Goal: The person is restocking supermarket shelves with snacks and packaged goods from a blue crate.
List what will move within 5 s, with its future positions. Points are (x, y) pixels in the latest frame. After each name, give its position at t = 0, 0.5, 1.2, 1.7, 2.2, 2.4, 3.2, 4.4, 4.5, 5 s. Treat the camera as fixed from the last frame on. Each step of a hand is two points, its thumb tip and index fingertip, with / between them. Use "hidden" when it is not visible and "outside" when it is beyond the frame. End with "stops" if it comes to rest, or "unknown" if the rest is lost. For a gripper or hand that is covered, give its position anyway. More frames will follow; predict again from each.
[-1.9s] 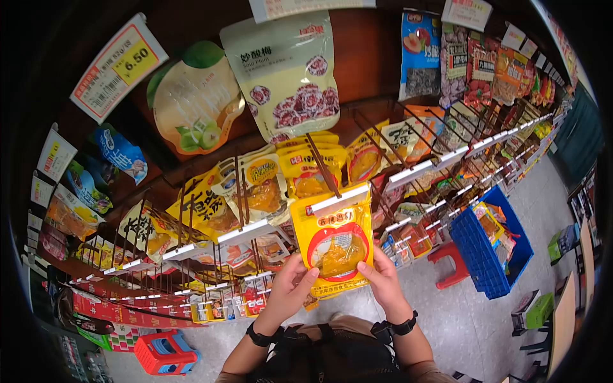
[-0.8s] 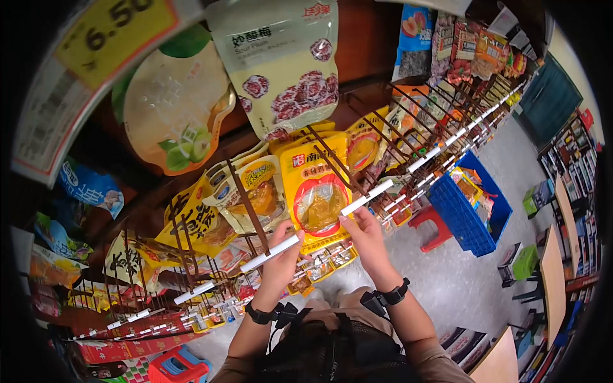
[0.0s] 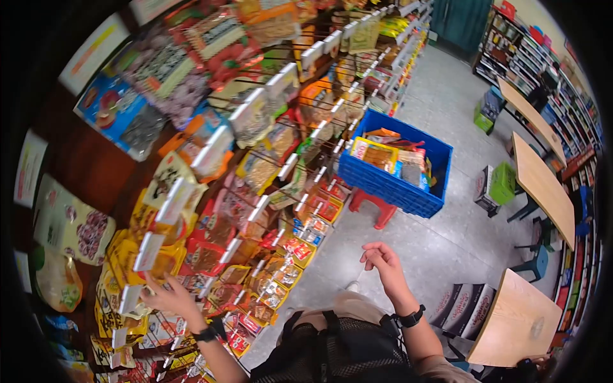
yellow-edged dried tofu pack with white label: (374, 155) (374, 155) (374, 155) (388, 142) (415, 152) (417, 176) (396, 307) outside outside outside
left hand: (165, 276)/(141, 279) (285, 220)/(262, 214) (390, 143)/(385, 143) (386, 130)/(394, 139) (426, 129)/(421, 128) (437, 155)/(432, 154) (412, 350)/(406, 340) outside outside outside
right hand: (368, 254)/(363, 249) (424, 211)/(419, 210) (405, 142)/(404, 139) (406, 120)/(401, 119) (457, 137)/(458, 133) (463, 154)/(455, 143) (430, 324)/(418, 316) outside outside outside

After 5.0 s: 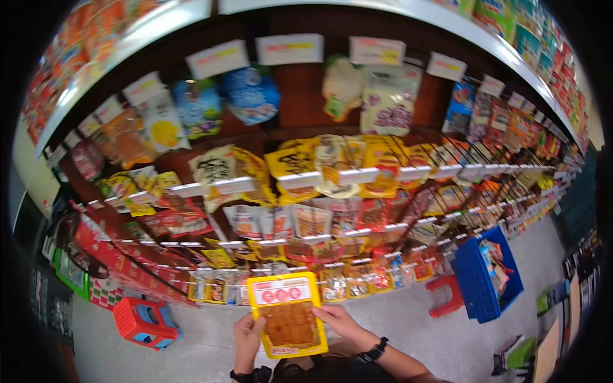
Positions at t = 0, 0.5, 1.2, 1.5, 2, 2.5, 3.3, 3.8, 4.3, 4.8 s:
yellow-edged dried tofu pack with white label: (287, 314) (244, 344) (215, 348) (208, 341) (210, 331) (230, 322) (342, 290) (364, 266) stops
left hand: (262, 318)/(265, 317) (226, 347)/(231, 342) (207, 353)/(210, 344) (203, 345)/(205, 336) (206, 337)/(208, 324) (224, 325)/(227, 316) (334, 281)/(334, 285) (356, 259)/(354, 265) stops
right hand: (313, 310)/(305, 311) (257, 350)/(258, 341) (218, 355)/(224, 341) (211, 347)/(217, 336) (216, 340)/(221, 330) (235, 330)/(241, 323) (360, 281)/(357, 281) (375, 258)/(374, 259) stops

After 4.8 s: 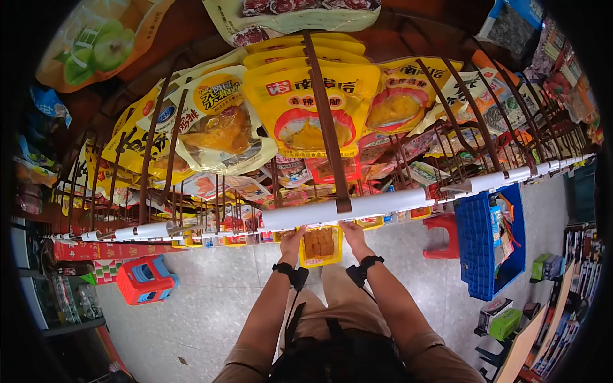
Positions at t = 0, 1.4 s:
yellow-edged dried tofu pack with white label: (320, 240) (316, 203)
left hand: (304, 227)/(302, 233) (300, 325)/(303, 324)
right hand: (340, 220)/(339, 225) (392, 304)/(388, 306)

